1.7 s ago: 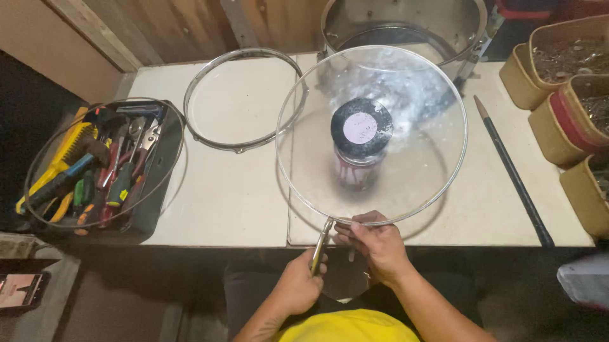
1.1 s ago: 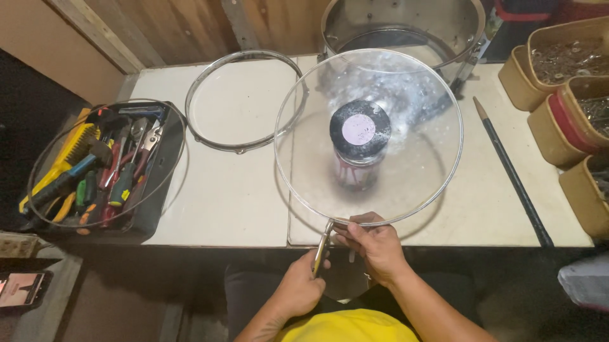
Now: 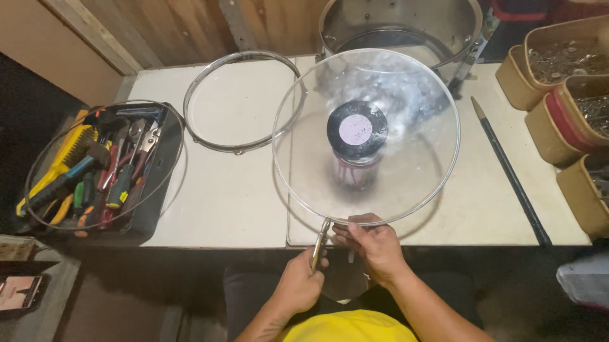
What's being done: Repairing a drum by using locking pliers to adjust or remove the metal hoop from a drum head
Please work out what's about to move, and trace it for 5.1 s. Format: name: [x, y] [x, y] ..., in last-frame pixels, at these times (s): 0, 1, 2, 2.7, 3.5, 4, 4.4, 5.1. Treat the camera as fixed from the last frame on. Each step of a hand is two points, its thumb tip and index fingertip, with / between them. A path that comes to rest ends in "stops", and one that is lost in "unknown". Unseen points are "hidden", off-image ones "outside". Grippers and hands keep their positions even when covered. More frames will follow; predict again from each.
silver locking pliers: [320, 247] [320, 247] [321, 248] [321, 248] [320, 247] [319, 247] [321, 246] [325, 263]
left hand: [315, 274]/[326, 261] [326, 264]/[327, 259] [326, 264]/[328, 259] [332, 264]/[328, 256] [330, 260]/[326, 257] [337, 264]/[324, 256] [321, 269]/[330, 250] [339, 309]/[337, 259]
right hand: [350, 225]/[351, 221] [348, 226]/[347, 221] [343, 226]/[339, 222] [345, 227]/[340, 223] [342, 228]/[337, 223] [324, 248]/[322, 231] [313, 253]/[320, 236] [320, 260]/[325, 238]

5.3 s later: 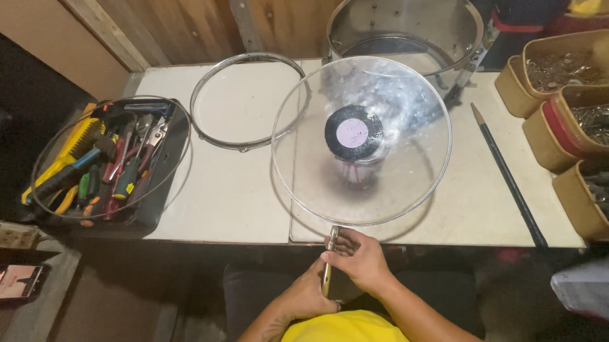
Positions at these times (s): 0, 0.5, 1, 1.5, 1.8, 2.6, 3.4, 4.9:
clear drum head with black center patch: [360, 138] [360, 138] [360, 138] [362, 136] [361, 134] [371, 129] [367, 126] [365, 128]
silver locking pliers: [329, 260] [329, 260] [328, 257] [328, 255] [324, 251] [324, 243] stops
left hand: [339, 304]/[338, 256] [339, 298]/[339, 262] [328, 291]/[334, 272] [342, 287]/[336, 275] [337, 276]/[328, 275] [320, 278]/[329, 259] [323, 283]/[333, 258] [320, 275]/[331, 257]
right hand: [324, 255]/[329, 237] [325, 253]/[330, 233] [325, 250]/[331, 233] [325, 247]/[330, 229] [321, 244]/[327, 228] [356, 215]/[351, 214] stops

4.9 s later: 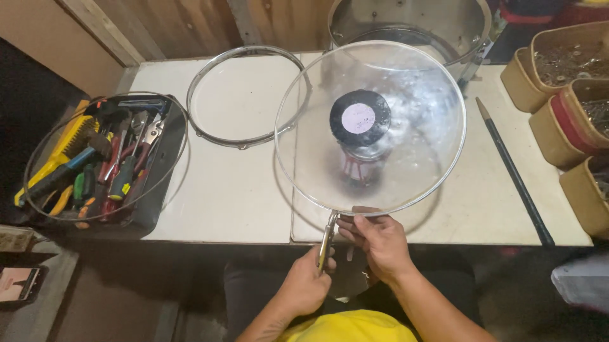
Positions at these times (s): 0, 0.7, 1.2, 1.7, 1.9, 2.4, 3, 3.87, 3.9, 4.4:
clear drum head with black center patch: [368, 124] [362, 128] [373, 129] [372, 129] [371, 129] [372, 129] [368, 131] [365, 133] stops
left hand: [322, 276]/[334, 257] [340, 269]/[332, 261] [331, 264]/[325, 257] [329, 269]/[335, 258] [335, 265]/[336, 257] [334, 260]/[333, 260] [330, 263]/[331, 260] [335, 261]/[332, 259] [336, 262]/[332, 258] [342, 267]/[329, 266]

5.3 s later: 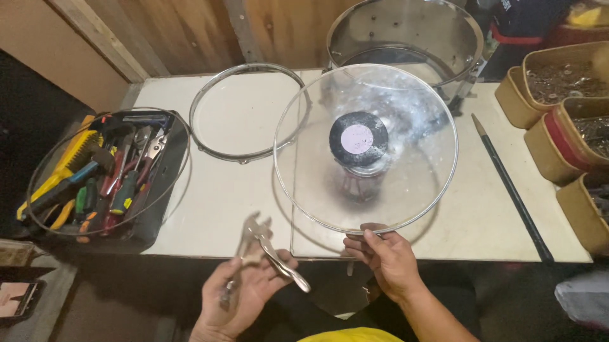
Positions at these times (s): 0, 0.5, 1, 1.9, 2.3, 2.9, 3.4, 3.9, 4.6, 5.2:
silver locking pliers: [259, 252] [324, 280] [328, 271] [330, 267] [321, 263] [321, 263] [320, 262] stops
left hand: [238, 260]/[269, 229] [326, 329]/[337, 276] [327, 316]/[337, 289] [330, 304]/[337, 294] [330, 287]/[331, 284] [323, 294]/[330, 283] [327, 283]/[328, 277] [329, 283]/[319, 283] [320, 291]/[329, 275] [328, 281]/[319, 282]
right hand: [367, 233]/[362, 230] [362, 233]/[360, 228] [360, 234]/[361, 227] [356, 232]/[357, 226] [347, 237]/[347, 231] [347, 238]/[349, 233] [346, 238]/[347, 232] [349, 238]/[344, 232] stops

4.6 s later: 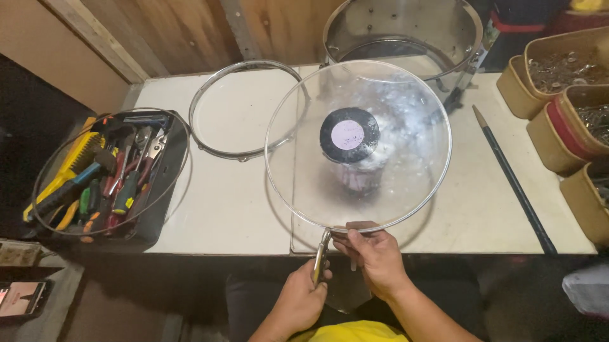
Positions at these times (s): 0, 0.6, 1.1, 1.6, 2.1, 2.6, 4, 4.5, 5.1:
left hand: [321, 286]/[329, 269] [328, 276]/[319, 276] [330, 275]/[330, 271] [333, 276]/[322, 279] [332, 275]/[329, 274] [332, 274]/[327, 274] [330, 271]/[326, 272] [336, 271]/[331, 271] [340, 270]/[330, 265]
right hand: [350, 233]/[348, 227] [350, 234]/[344, 229] [348, 235]/[341, 231] [344, 237]/[340, 230] [346, 237]/[340, 230] [343, 238]/[339, 232] [349, 240]/[346, 233] [346, 239]/[343, 234] [341, 241]/[339, 228]

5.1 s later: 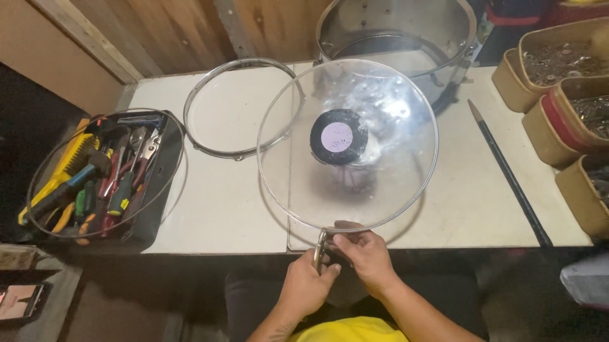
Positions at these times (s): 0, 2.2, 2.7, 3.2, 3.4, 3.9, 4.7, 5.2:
clear drum head with black center patch: [346, 143] [304, 158] [304, 158] [304, 158] [304, 158] [304, 158] [301, 159] [356, 118]
silver locking pliers: [319, 253] [255, 284] [257, 277] [250, 285] [234, 294] [234, 293] [248, 291] [292, 273]
left hand: [337, 267]/[327, 261] [259, 259]/[268, 269] [260, 253]/[271, 264] [246, 271]/[259, 273] [217, 290]/[241, 283] [212, 296]/[242, 278] [223, 308]/[263, 282] [294, 306]/[300, 265]

